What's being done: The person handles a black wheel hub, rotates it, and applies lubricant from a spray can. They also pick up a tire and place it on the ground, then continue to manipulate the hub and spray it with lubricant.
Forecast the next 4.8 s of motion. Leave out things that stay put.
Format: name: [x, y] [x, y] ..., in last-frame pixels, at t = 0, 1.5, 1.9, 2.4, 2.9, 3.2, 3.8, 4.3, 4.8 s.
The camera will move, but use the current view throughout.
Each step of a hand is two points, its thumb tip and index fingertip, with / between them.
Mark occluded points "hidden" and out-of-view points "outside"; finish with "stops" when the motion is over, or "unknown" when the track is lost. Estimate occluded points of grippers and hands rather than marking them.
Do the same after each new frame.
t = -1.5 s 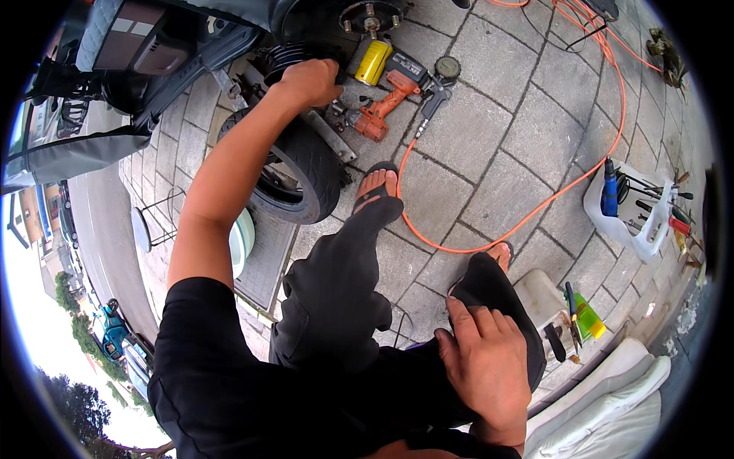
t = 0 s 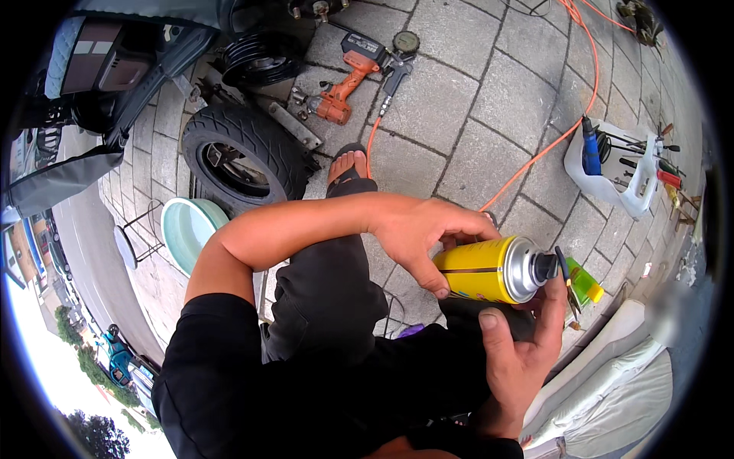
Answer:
yellow spray can: [491, 270] [390, 138] [391, 136] [392, 136] [392, 136] [392, 136] [392, 136] [392, 136] [424, 159]
left hand: [440, 296]/[497, 250] [383, 141]/[376, 107] [381, 143]/[371, 106] [359, 180]/[355, 166] [293, 190]/[338, 171] outside [417, 95]/[411, 61] [389, 122]/[373, 85] [426, 167]/[426, 123]
right hand: [481, 319]/[545, 262] [450, 311]/[467, 309] [439, 313]/[457, 311] [436, 298]/[449, 276] [457, 279]/[465, 253] [586, 372]/[553, 329] outside [507, 267]/[521, 248] [509, 259]/[526, 241]

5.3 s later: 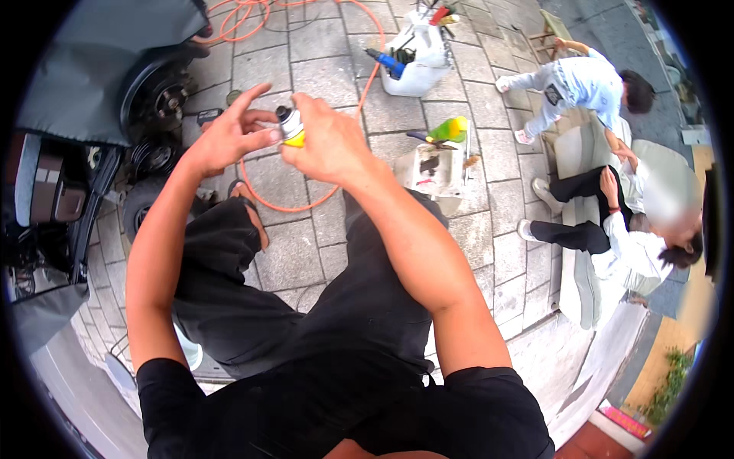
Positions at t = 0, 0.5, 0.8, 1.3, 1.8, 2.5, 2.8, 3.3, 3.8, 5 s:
yellow spray can: [294, 127] [264, 152] [275, 156] [277, 133] [283, 157] [295, 167] [283, 178] [145, 245] [94, 273] [278, 329]
orange cordless impact wrench: [208, 119] [208, 119] [216, 144] [215, 145] [211, 139] [236, 224] [229, 243] [123, 274] [114, 221] [230, 294]
small metal socket: hidden hidden hidden hidden hidden hidden [306, 242] [306, 242] [324, 250] hidden
left hand: [278, 137]/[271, 93] [212, 160]/[209, 144] [219, 168]/[211, 145] [215, 165]/[209, 160] [208, 156]/[209, 155] [250, 209]/[247, 201] [230, 226]/[252, 178] [113, 263]/[120, 218] [84, 276]/[99, 244] [272, 334]/[281, 287]
right hand: [290, 147]/[303, 95] [273, 171]/[275, 131] [272, 175]/[267, 126] [270, 156]/[266, 109] [273, 178]/[271, 138] [284, 181]/[283, 126] [288, 191]/[284, 128] [277, 154]/[276, 137] [335, 263]/[327, 257] [298, 171]/[286, 164]

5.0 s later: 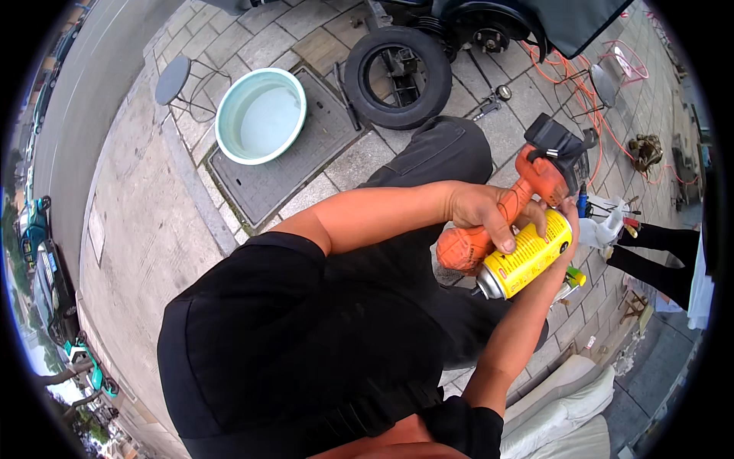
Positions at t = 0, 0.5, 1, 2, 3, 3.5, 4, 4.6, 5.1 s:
yellow spray can: [525, 255] [537, 219] [510, 197] [511, 205] [519, 186] [512, 225] [507, 221] [523, 206] [527, 184]
orange cordless impact wrench: [514, 201] [504, 176] [499, 161] [509, 164] [525, 154] [520, 175] [519, 172] [520, 177] [525, 155]
small metal socket: hidden hidden [574, 205] [581, 212] [603, 222] [591, 216] [572, 216] [565, 201] [546, 151]
white plastic tub holding tools and a green bottle: [565, 287] [565, 287] [565, 287] [565, 287] [565, 287] [565, 287] [565, 287] [565, 287] [539, 275]
left hand: [504, 252]/[537, 237] [524, 210]/[551, 174] [517, 142]/[536, 169] [517, 161]/[543, 168] [534, 189]/[543, 167] [533, 179]/[542, 176] [533, 170]/[540, 181] [540, 153]/[550, 174] [535, 131]/[544, 151]
right hand: [563, 199]/[554, 184] [579, 181]/[575, 169] [552, 178]/[556, 168] [555, 183]/[559, 173] [569, 198]/[578, 183] [558, 203]/[565, 182] [565, 183]/[546, 174] [577, 191]/[568, 179] [546, 282]/[551, 290]

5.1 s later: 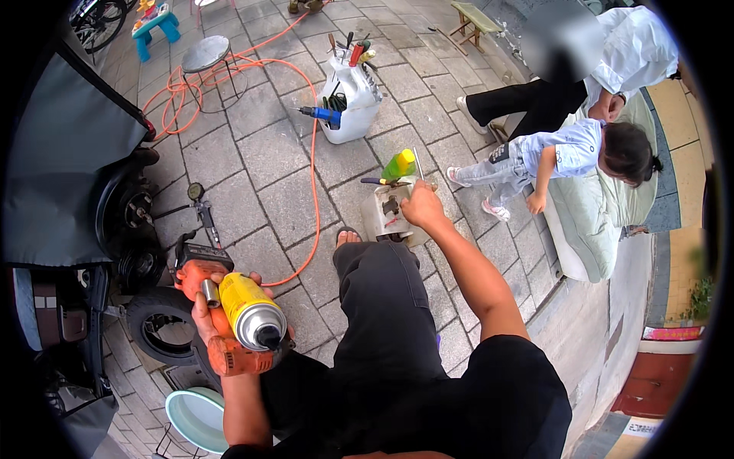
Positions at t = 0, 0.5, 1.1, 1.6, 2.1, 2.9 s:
yellow spray can: [251, 311] [250, 267] [245, 54] outside outside outside
orange cordless impact wrench: [218, 316] [207, 253] [173, 14] outside outside outside
small metal socket: [211, 293] [215, 240] [201, 7] outside outside outside
white plastic tub holding tools and a green bottle: [396, 210] [415, 241] [469, 302] [500, 279] [568, 180] [495, 16]
left hand: [194, 293]/[217, 278] [202, 244]/[226, 234] outside/[233, 15] outside outside outside
right hand: [407, 200]/[420, 190] [428, 242]/[438, 234] [480, 299]/[487, 298] [509, 285]/[511, 288] [548, 154]/[549, 165] [496, 15]/[500, 24]

